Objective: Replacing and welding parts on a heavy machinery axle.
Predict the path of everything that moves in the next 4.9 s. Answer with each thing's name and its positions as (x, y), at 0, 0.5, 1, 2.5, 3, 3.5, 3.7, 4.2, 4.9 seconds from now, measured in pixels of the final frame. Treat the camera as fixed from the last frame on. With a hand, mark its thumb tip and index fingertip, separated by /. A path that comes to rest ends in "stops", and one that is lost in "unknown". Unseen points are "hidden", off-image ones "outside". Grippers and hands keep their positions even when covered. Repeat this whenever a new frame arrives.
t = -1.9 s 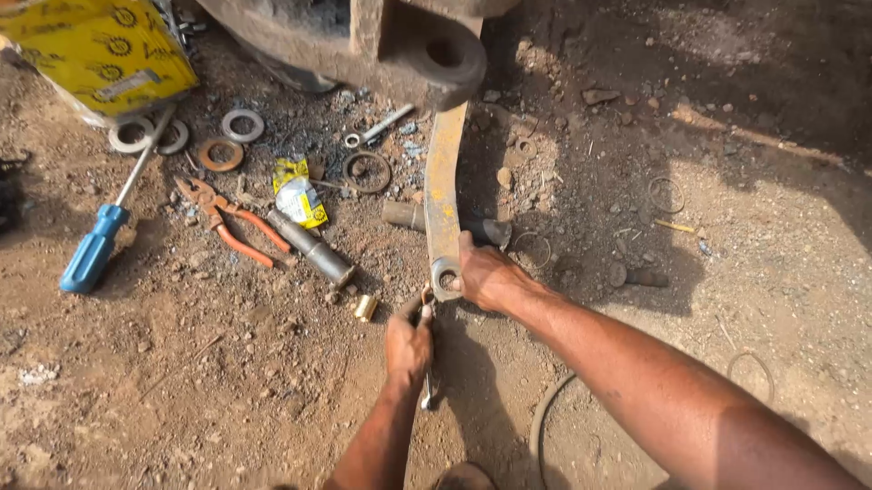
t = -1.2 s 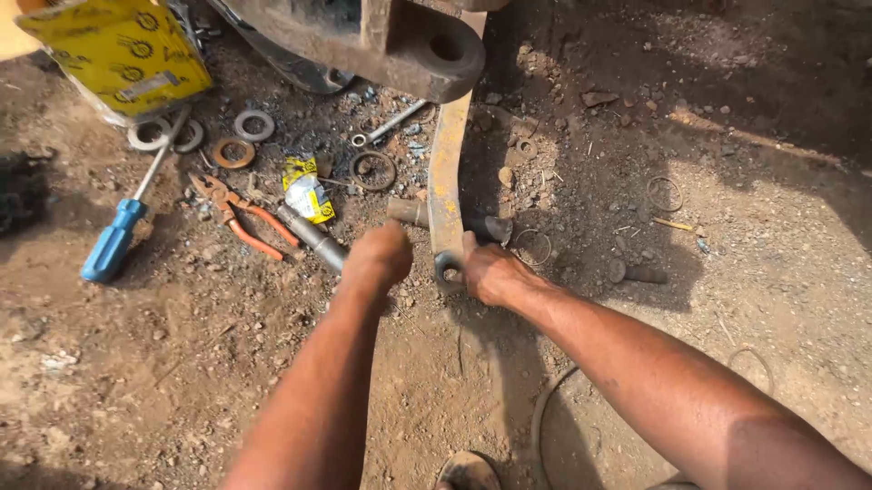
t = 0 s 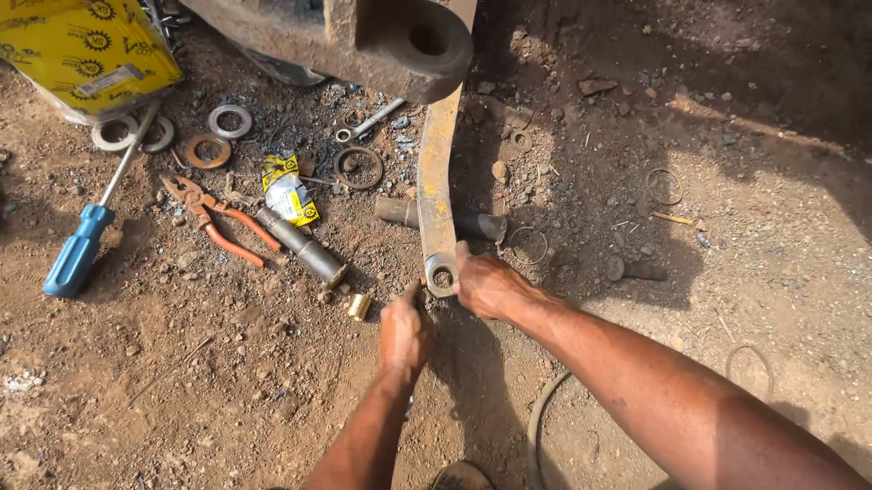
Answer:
orange and silver ring spanner: hidden hidden (417, 377) (426, 379) (429, 385) (400, 378) (450, 376) (436, 356) (414, 324)
left hand: (413, 292)/(419, 280) (392, 290)/(409, 286) (408, 307)/(411, 280) (415, 301)/(416, 282) (426, 299)/(429, 285) (399, 296)/(406, 296) (426, 293)/(427, 282) (432, 302)/(433, 283) (422, 279)/(429, 290)
right hand: (464, 278)/(473, 247) (467, 281)/(470, 264) (478, 268)/(480, 249) (489, 267)/(490, 222) (481, 275)/(497, 265) (486, 250)/(486, 232) (481, 253)/(490, 241) (500, 266)/(487, 229) (424, 375)/(408, 346)

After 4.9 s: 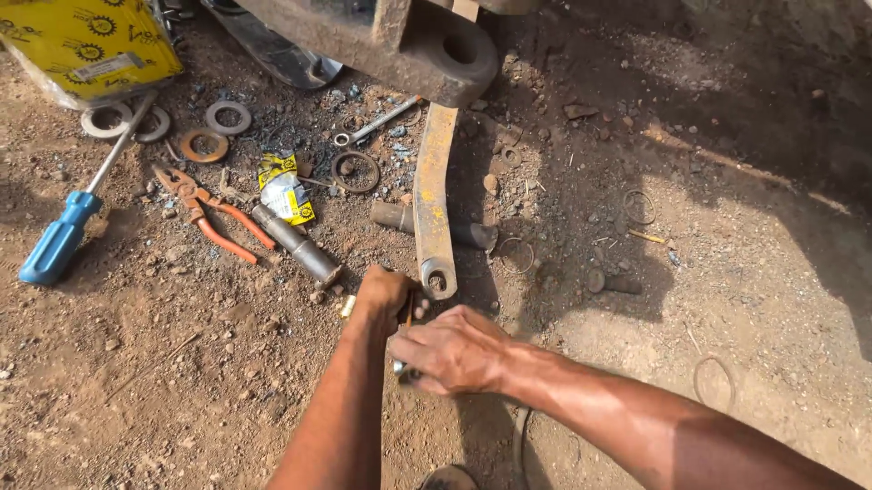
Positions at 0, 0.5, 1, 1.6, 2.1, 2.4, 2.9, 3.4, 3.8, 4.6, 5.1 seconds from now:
orange and silver ring spanner: (407, 327) (379, 227) (398, 213) (449, 352) (408, 349) (397, 299) (389, 363) (388, 362) (406, 359) (410, 361) (373, 311)
left hand: (414, 283)/(420, 294) (397, 283)/(401, 271) (404, 272)/(405, 275) (412, 287)/(409, 288) (407, 288)/(407, 280) (398, 272)/(408, 279) (395, 289)/(395, 280) (389, 289)/(388, 276) (399, 284)/(399, 280) (405, 297)/(407, 283) (367, 271)/(372, 273)
right hand: (419, 378)/(405, 348) (397, 230)/(394, 224) (368, 214)/(395, 208) (421, 313)/(434, 321) (462, 244)/(468, 242) (482, 245)/(483, 236) (493, 248)/(500, 249) (506, 262)/(512, 260) (491, 268)/(506, 267) (482, 263)/(483, 238) (481, 259)/(482, 242)

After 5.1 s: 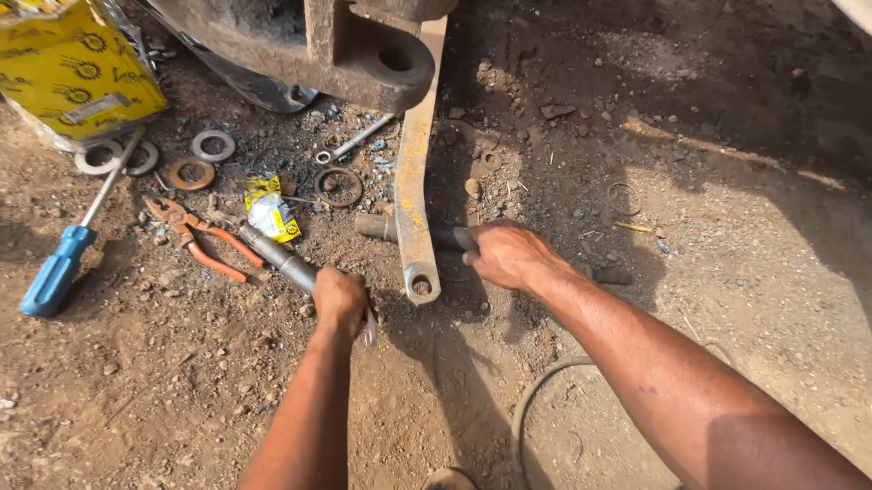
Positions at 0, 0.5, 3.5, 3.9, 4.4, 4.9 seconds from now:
orange and silver ring spanner: (369, 321) (404, 364) (403, 375) stops
left hand: (365, 285)/(370, 286) (396, 294)/(397, 284) (400, 302)/(401, 293) (389, 283)/(393, 288) (401, 287)/(399, 284) (382, 278)/(384, 292)
right hand: (470, 261)/(471, 245) (480, 269)/(483, 247) (497, 279)/(505, 266) (485, 277)/(479, 246) (475, 275)/(488, 262) (455, 262)/(460, 246)

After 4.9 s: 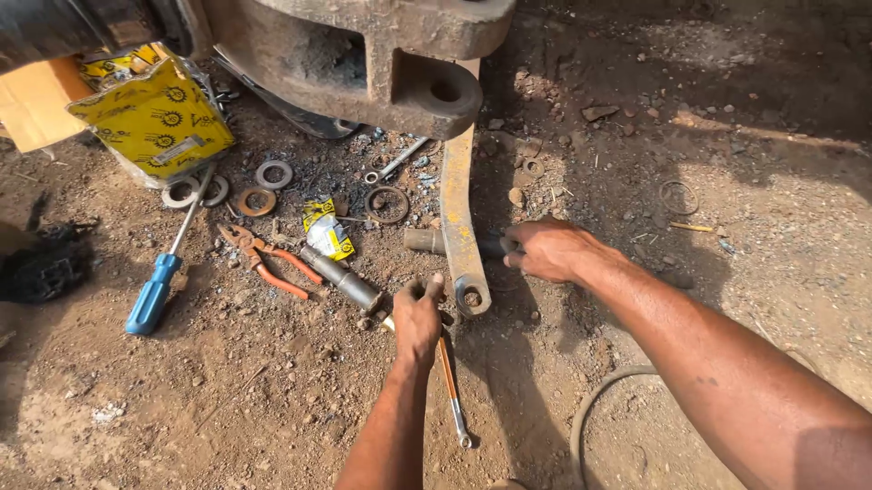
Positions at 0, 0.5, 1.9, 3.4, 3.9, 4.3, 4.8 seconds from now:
thin metal wire piece: (352, 219) (374, 205) hidden (412, 284) hidden hidden hidden
left hand: (438, 282)/(441, 295) (351, 189)/(342, 203) (394, 278)/(401, 276) (405, 293)/(410, 299) (447, 312)/(463, 301) (436, 307)/(457, 298) (450, 309)/(457, 307)
right hand: (508, 264)/(513, 248) (494, 271)/(507, 273) (413, 276)/(408, 261) (476, 273)/(486, 267) (488, 271)/(496, 260) (494, 274)/(492, 257) (496, 274)/(500, 263)

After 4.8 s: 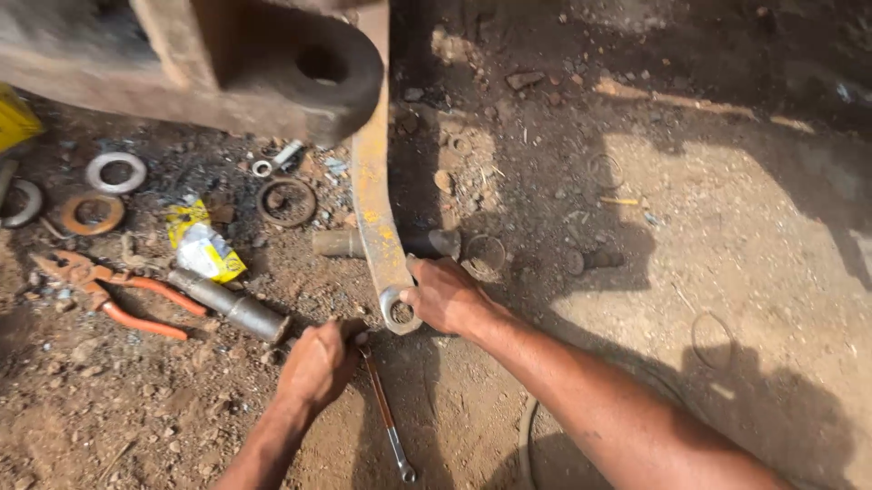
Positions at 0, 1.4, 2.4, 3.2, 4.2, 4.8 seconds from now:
left hand: (357, 340)/(365, 334) (341, 348)/(357, 345) (351, 345)/(366, 335) (349, 353)/(360, 348) (355, 340)/(362, 335) (334, 351)/(343, 350)
right hand: (406, 297)/(410, 280) (405, 313)/(408, 298) (398, 312)/(404, 294) (400, 315)/(411, 301) (402, 305)/(415, 298) (404, 305)/(413, 296)

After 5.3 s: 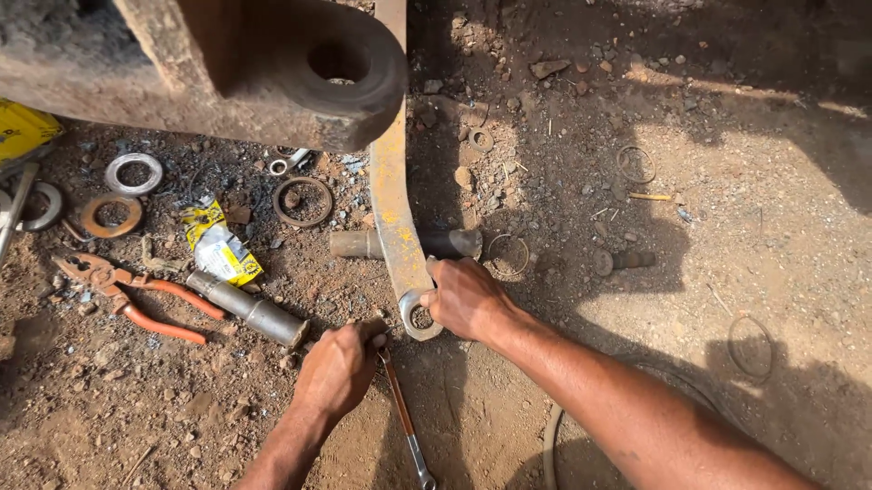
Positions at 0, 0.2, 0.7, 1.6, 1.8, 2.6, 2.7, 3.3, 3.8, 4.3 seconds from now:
brass bushing: hidden hidden hidden hidden hidden hidden (333, 349) (333, 349) (333, 349) (353, 326)
thin metal wire piece: hidden hidden (389, 332) hidden hidden hidden hidden hidden (341, 398) (341, 398)
left hand: (375, 339)/(382, 333) (376, 338)/(386, 327) (372, 332)/(384, 327) (365, 340)/(379, 331) (368, 339)/(370, 340) (379, 335)/(375, 335) (383, 332)/(381, 333) (288, 434)/(300, 404) outside/(3, 488) (323, 350)/(318, 343)
right hand: (427, 297)/(436, 286) (428, 297)/(438, 286) (428, 301)/(439, 292) (422, 302)/(429, 293) (423, 302)/(431, 293) (428, 290)/(434, 283) (429, 289)/(434, 280) (418, 293)/(437, 273) (427, 298)/(436, 274) (513, 396)/(508, 362)

